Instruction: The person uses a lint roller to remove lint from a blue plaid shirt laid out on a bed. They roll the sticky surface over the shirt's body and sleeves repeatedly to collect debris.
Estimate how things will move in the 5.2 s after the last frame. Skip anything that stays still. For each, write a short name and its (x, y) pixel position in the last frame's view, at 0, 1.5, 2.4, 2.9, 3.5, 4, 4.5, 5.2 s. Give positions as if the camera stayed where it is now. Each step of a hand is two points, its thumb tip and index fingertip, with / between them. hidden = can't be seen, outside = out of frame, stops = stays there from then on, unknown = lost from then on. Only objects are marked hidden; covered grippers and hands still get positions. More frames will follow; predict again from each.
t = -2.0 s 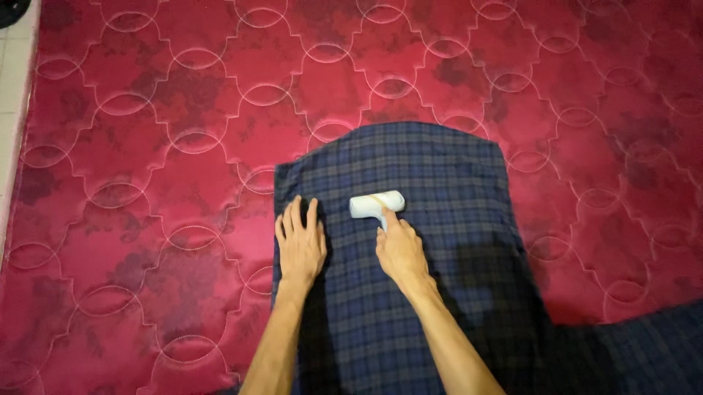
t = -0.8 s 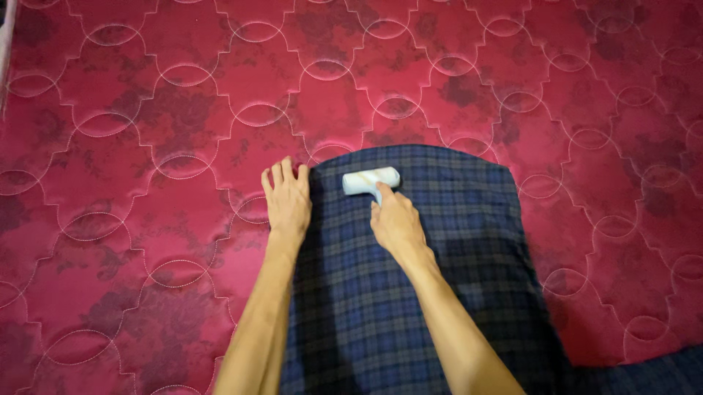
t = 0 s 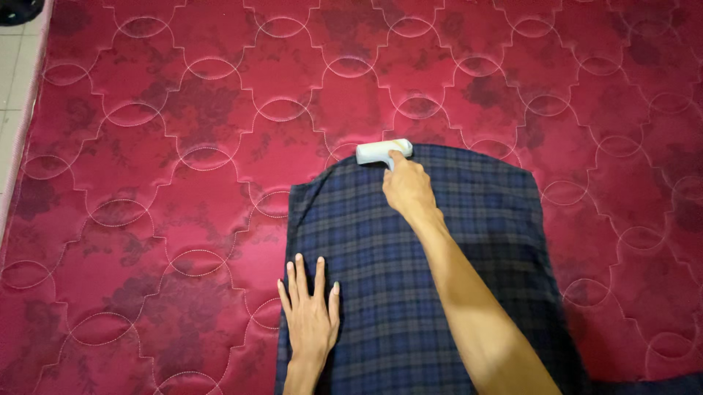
white and light blue lint roller: (386, 155) (409, 367) (400, 368) (397, 338) (383, 289) (380, 251) (376, 228) (369, 175)
left hand: (335, 288)/(318, 259) (326, 376)/(301, 348) (327, 374)/(302, 346) (326, 378)/(299, 345) (333, 265)/(330, 235) (330, 227)/(326, 197) (328, 207)/(315, 178) (328, 209)/(313, 178)
right hand: (386, 171)/(392, 151) outside/(417, 371) outside/(406, 366) (400, 359)/(404, 334) (386, 309)/(389, 286) (383, 270)/(386, 249) (378, 243)/(383, 224) (370, 193)/(375, 175)

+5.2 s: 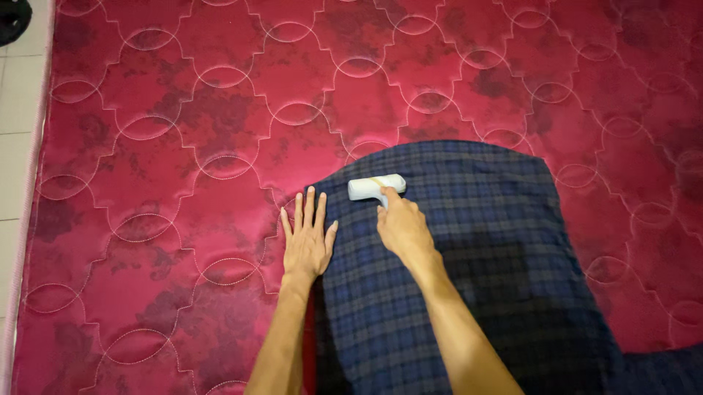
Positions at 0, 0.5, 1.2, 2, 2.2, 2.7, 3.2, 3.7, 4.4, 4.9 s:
white and light blue lint roller: (378, 190) (373, 168) (368, 147) (387, 333) (388, 371) (373, 358) (369, 334) (364, 294) (364, 254) (359, 226)
left hand: (336, 224)/(321, 193) (336, 223)/(319, 192) (336, 224)/(319, 193) (323, 316)/(306, 287) (332, 363)/(314, 331) (327, 386)/(323, 356) (329, 389)/(328, 361) (335, 351)/(324, 326) (331, 311)/(329, 281) (329, 319)/(326, 283)
right hand: (379, 208)/(383, 190) (377, 180)/(380, 162) (370, 170)/(374, 147) (393, 369)/(396, 339) outside/(399, 380) outside/(380, 366) (369, 362)/(377, 335) (363, 320)/(372, 295) (365, 271)/(370, 251) (364, 240)/(367, 221)

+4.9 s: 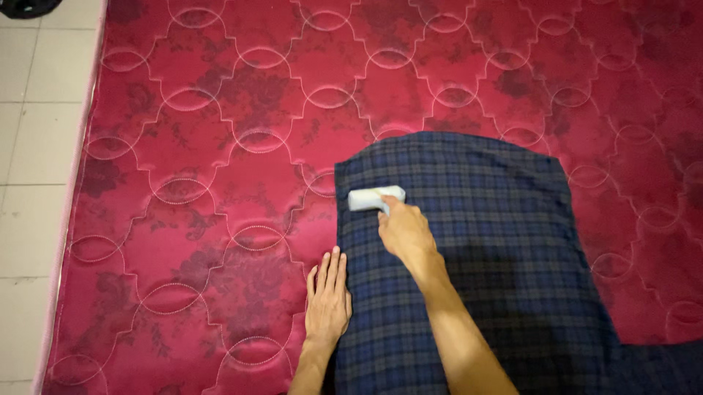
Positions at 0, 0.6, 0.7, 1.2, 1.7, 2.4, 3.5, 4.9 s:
white and light blue lint roller: (377, 201) (371, 159) (371, 150) (372, 136) (389, 193) (377, 356) (353, 251) (356, 204)
left hand: (343, 290)/(341, 255) (345, 289)/(342, 254) (345, 288)/(342, 254) (344, 288)/(342, 255) (339, 288)/(337, 257) (310, 331)/(304, 306) (341, 339)/(306, 304) (340, 306)/(333, 273)
right hand: (381, 214)/(385, 196) (375, 174)/(379, 156) (373, 168)/(378, 147) (375, 153)/(379, 132) (397, 220)/(403, 195) (385, 394)/(385, 360) (356, 280)/(360, 252) (365, 221)/(364, 199)

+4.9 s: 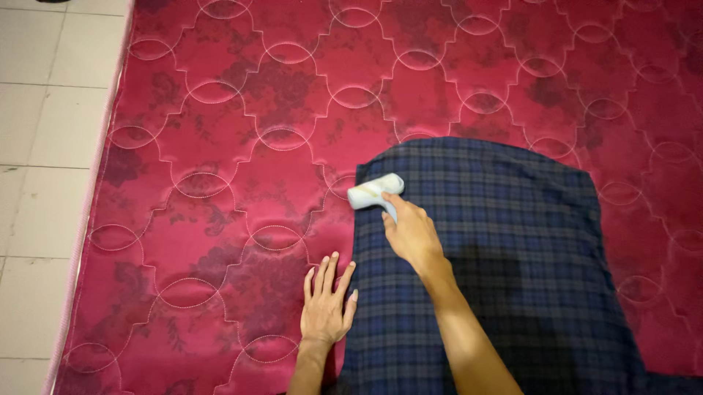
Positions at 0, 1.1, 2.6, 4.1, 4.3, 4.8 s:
white and light blue lint roller: (377, 194) (393, 165) (399, 301) outside outside outside
left hand: (355, 293)/(350, 261) (354, 293)/(348, 261) (343, 284)/(340, 257) outside outside outside
right hand: (385, 212)/(385, 191) (399, 187)/(401, 166) (411, 329)/(416, 303) outside outside outside

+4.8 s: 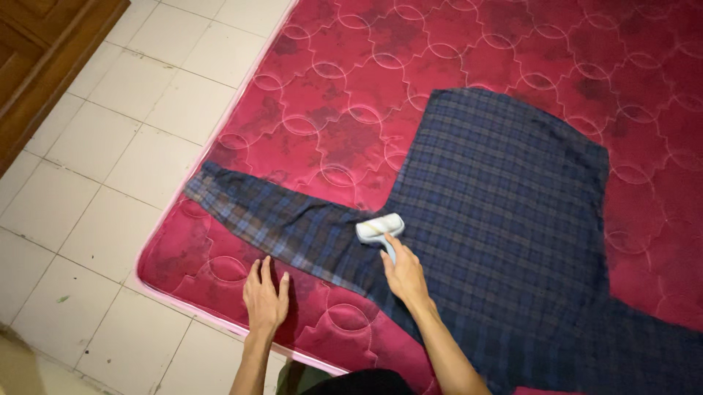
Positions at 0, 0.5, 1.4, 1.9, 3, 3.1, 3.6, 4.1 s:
white and light blue lint roller: (381, 233) (390, 263) (389, 261) (387, 255) (390, 263) (390, 264) (387, 242) (386, 235)
left hand: (285, 275)/(266, 256) (240, 226)/(224, 212) (234, 184)/(224, 178) (223, 183)/(215, 163) (394, 230)/(395, 221) (393, 228)/(396, 218) (377, 219)/(372, 207) (345, 221)/(341, 213)
right hand: (384, 253)/(388, 233) (392, 283)/(399, 264) (383, 281)/(398, 267) (384, 277)/(397, 260) (385, 286)/(397, 270) (384, 285)/(395, 268) (381, 263)/(392, 248) (381, 253)/(392, 239)

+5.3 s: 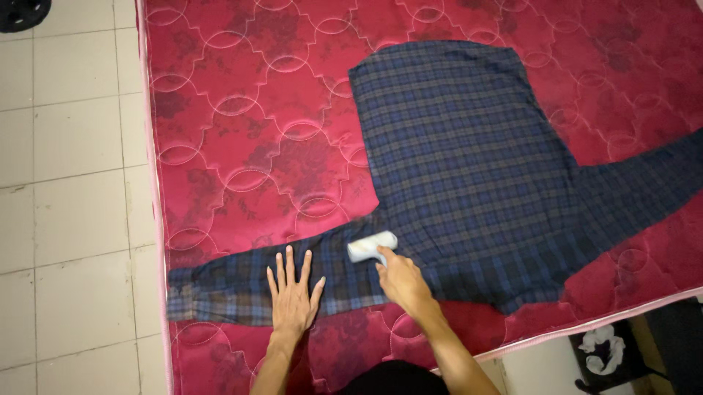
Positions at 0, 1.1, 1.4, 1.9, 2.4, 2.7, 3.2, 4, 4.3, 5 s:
white and light blue lint roller: (373, 249) (378, 265) (392, 287) (402, 291) (402, 291) (401, 292) (405, 305) (375, 296) (370, 288) (357, 287)
left hand: (323, 279)/(307, 250) (326, 294)/(312, 266) (327, 294)/(311, 265) (326, 294)/(311, 265) (326, 293)/(311, 264) (326, 293)/(311, 264) (321, 294)/(306, 266) (197, 291)/(167, 283) (185, 295)/(155, 290) (222, 288)/(198, 268)
right hand: (378, 263)/(380, 245) (387, 294)/(387, 268) (402, 311)/(401, 286) (415, 318)/(411, 292) (412, 317)/(412, 291) (409, 316)/(410, 290) (411, 328)/(410, 303) (382, 318)/(382, 294) (376, 315)/(378, 289) (359, 317)/(365, 287)

